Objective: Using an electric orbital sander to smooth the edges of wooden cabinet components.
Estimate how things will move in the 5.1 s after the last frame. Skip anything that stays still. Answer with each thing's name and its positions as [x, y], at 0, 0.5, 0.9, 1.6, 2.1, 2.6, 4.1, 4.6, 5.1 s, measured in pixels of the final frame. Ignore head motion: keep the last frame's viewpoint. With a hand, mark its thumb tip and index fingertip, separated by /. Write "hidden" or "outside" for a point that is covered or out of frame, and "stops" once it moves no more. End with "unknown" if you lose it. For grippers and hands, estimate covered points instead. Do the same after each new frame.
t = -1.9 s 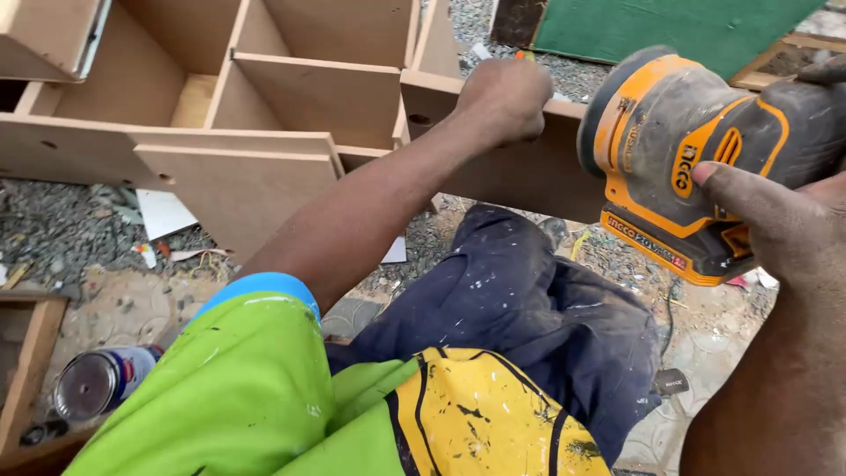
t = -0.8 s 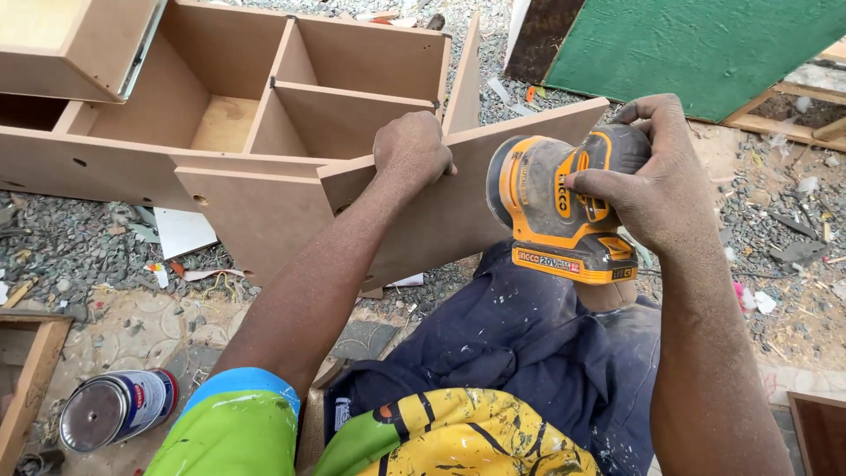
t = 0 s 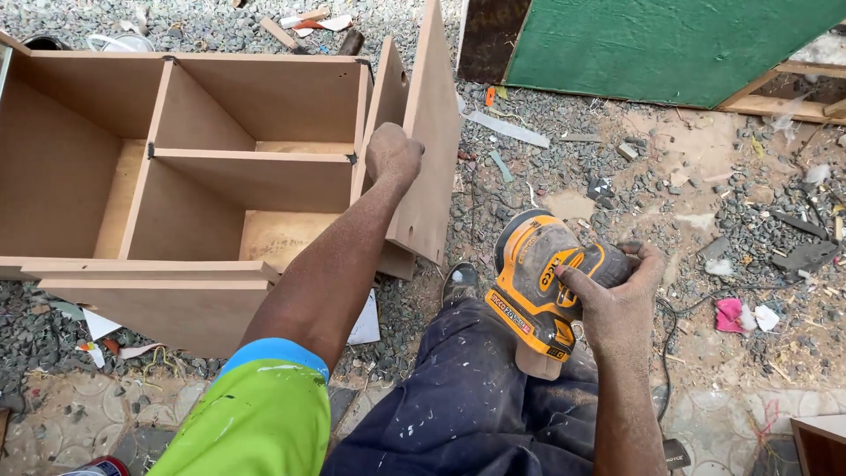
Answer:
orange and black orbital sander: [549, 280] [546, 273] [443, 326] [268, 393] [289, 383] [292, 376] [524, 444] outside outside
brown MDF cabinet door panel: [431, 139] [413, 150] [421, 153] stops
brown MDF cabinet door panel: [159, 315] [159, 315] [159, 315] [159, 315] [159, 315] [159, 315] [329, 365] [552, 381] [609, 387]
left hand: [415, 151]/[405, 150] [392, 191]/[391, 178] [388, 299]/[409, 282] [265, 307]/[234, 278] [273, 294]/[270, 256] [269, 331]/[269, 304] [340, 316]/[346, 304] [544, 303]/[551, 291] [596, 336]/[608, 327]
right hand: [559, 265]/[623, 248] [551, 255]/[617, 242] [421, 318]/[491, 263] [265, 410]/[275, 314] [293, 407]/[304, 311] [287, 406]/[319, 306] [499, 466]/[618, 376] outside outside

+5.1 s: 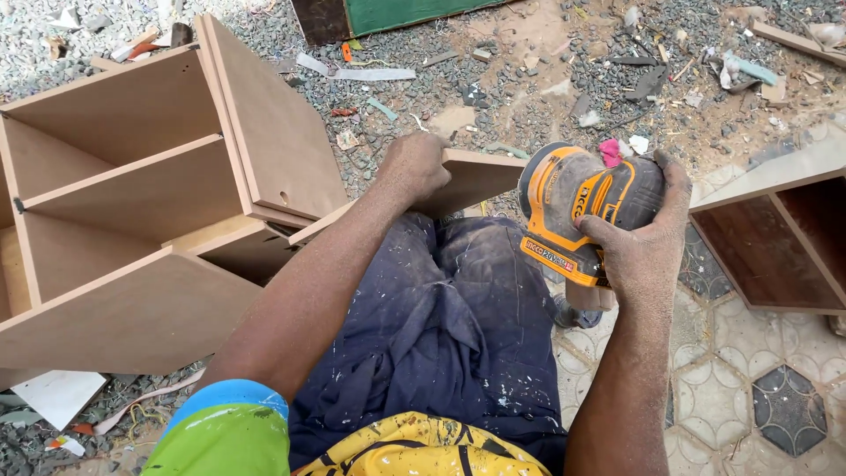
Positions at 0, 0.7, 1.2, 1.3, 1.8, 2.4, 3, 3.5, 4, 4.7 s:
orange and black orbital sander: [582, 209] [498, 194] [457, 174] [451, 171] [509, 180] [484, 166] [439, 173] [534, 196] [510, 171] [520, 168]
brown MDF cabinet door panel: [430, 192] [376, 200] [372, 204] [373, 205] [384, 200] [385, 200] [380, 207] [404, 201] [392, 215] [400, 228]
left hand: [427, 173]/[439, 165] [422, 187]/[425, 170] [415, 192]/[413, 183] [416, 189]/[412, 183] [422, 194]/[421, 183] [428, 199]/[389, 147] [430, 197]/[397, 158] [382, 172]/[410, 189] [361, 130]/[404, 186] [430, 173]/[432, 213]
right hand: [583, 227]/[660, 157] [506, 195]/[547, 131] [467, 174]/[500, 106] [453, 172]/[494, 94] [515, 173]/[537, 121] [482, 161]/[508, 101] [448, 174]/[471, 98] [533, 194]/[566, 154] [508, 164]/[511, 116] [516, 154]/[522, 117]

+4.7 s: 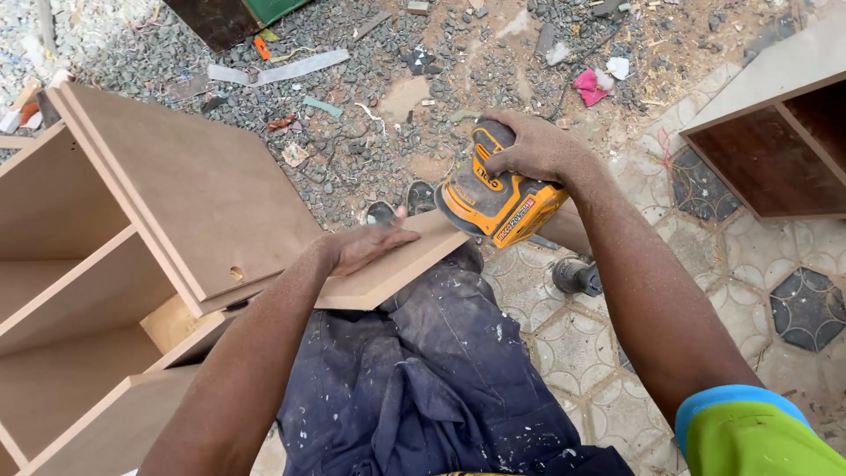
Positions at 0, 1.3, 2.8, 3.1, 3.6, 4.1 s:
orange and black orbital sander: [496, 192] [554, 217] [496, 192] [416, 182] [349, 211] [409, 198]
brown MDF cabinet door panel: [386, 264] [417, 259] [392, 216] [360, 201] [374, 183] [376, 203]
left hand: [398, 207]/[415, 236] [472, 218]/[472, 215] [336, 146]/[361, 180] [239, 122]/[342, 146] [238, 146]/[318, 160] [264, 156]/[339, 150]
right hand: [486, 183]/[484, 122] [554, 214]/[582, 174] [493, 196]/[544, 161] [411, 188]/[465, 134] [354, 230]/[387, 155] [403, 203]/[458, 122]

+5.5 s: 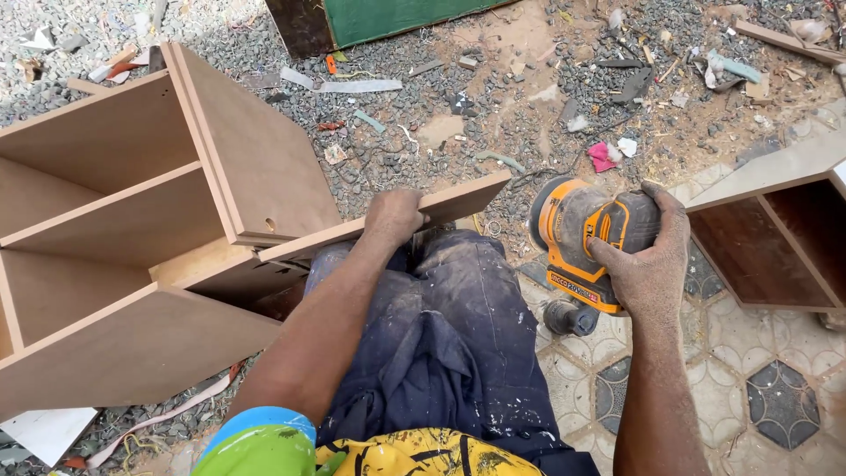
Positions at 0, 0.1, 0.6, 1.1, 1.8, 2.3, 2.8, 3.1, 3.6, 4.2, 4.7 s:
orange and black orbital sander: [590, 241] [590, 238] [595, 218] [561, 223] [561, 216] [520, 217] [415, 225] [358, 243] [320, 245] [465, 223] [326, 240]
brown MDF cabinet door panel: [390, 225] [410, 219] [432, 226] [429, 226] [430, 232] [430, 238] [408, 244] [440, 244] [453, 243] [431, 244] [409, 238]
left hand: [423, 219]/[414, 210] [440, 212]/[432, 204] [406, 237]/[394, 234] [421, 232]/[390, 224] [398, 230]/[391, 236] [379, 213]/[382, 234] [278, 204]/[347, 214] [259, 217]/[334, 214] [265, 224]/[338, 216] [280, 202]/[340, 212] [190, 229]/[255, 197]
right hand: [595, 250]/[649, 187] [595, 248]/[648, 187] [595, 224]/[639, 163] [560, 234]/[577, 172] [568, 232]/[568, 169] [535, 243]/[519, 189] [434, 256]/[395, 216] [376, 279]/[333, 247] [336, 273]/[289, 233] [446, 219]/[439, 170] [301, 244]/[286, 197]

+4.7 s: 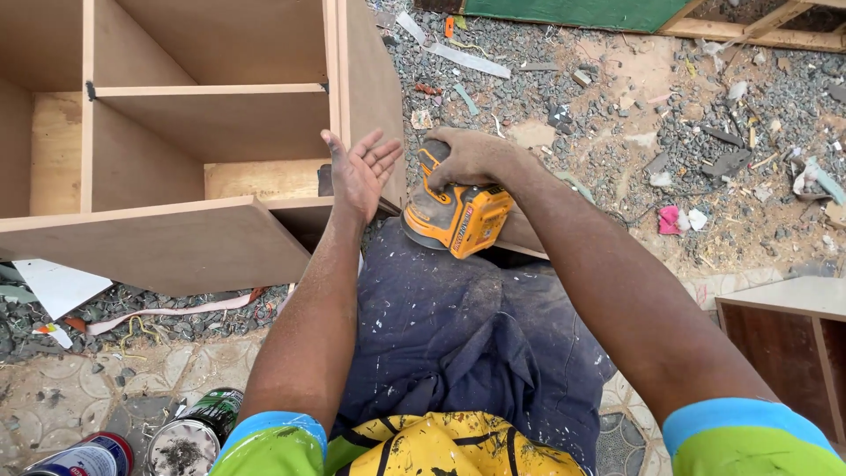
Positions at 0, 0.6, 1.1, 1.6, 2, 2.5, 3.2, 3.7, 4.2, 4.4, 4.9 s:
orange and black orbital sander: [452, 206] [693, 278] [751, 315] [713, 254] [653, 176] [541, 134] [511, 170] [511, 173] [548, 185] [533, 190] [596, 182]
brown MDF cabinet door panel: [518, 235] [537, 241] [564, 237] [552, 199] [548, 171] [570, 147] [571, 148] [570, 139] [579, 134] [574, 135] [539, 137]
left hand: [318, 136]/[379, 129] [508, 209]/[488, 223] [504, 235]/[474, 212] [488, 139]/[461, 125] [456, 108]/[469, 129] [463, 94]/[501, 129] [507, 100]/[498, 116] [506, 88]/[489, 111] [504, 105]/[519, 134] [508, 115]/[514, 140] [532, 95]/[518, 112]
right hand: [434, 201]/[425, 146] [676, 264]/[682, 212] [753, 316]/[814, 275] [713, 253]/[788, 238] [647, 180]/[712, 156] [534, 152]/[589, 118] [517, 171]/[565, 177] [519, 171]/[561, 182] [563, 177]/[601, 195] [551, 185]/[583, 196] [606, 179]/[645, 173]

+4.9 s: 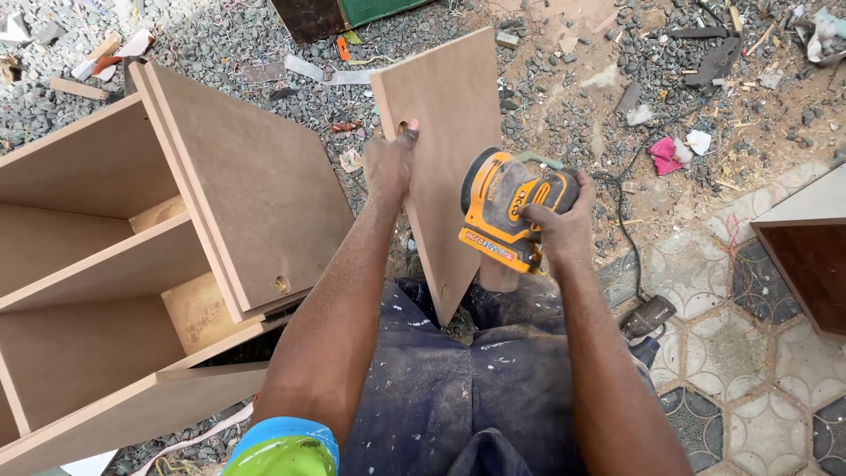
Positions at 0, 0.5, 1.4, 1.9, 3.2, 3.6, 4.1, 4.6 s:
orange and black orbital sander: [513, 209] [575, 190] [553, 223] [510, 236] [665, 221] [642, 175] [584, 206] [682, 234]
brown MDF cabinet door panel: [443, 165] [410, 204] [424, 242] [414, 237] [462, 218] [453, 210] [454, 241] [476, 250]
left hand: [412, 127]/[408, 147] [368, 229]/[375, 227] [381, 273]/[379, 282] [422, 282]/[420, 259] [474, 171]/[462, 179] [460, 149]/[453, 165] [473, 193]/[469, 184] [504, 227]/[490, 206]
right hand: [519, 208]/[567, 173] [581, 176]/[543, 113] [539, 220]/[517, 174] [501, 232]/[481, 199] [665, 230]/[733, 172] [649, 182]/[710, 111] [566, 206]/[593, 127] [670, 224]/[726, 150]

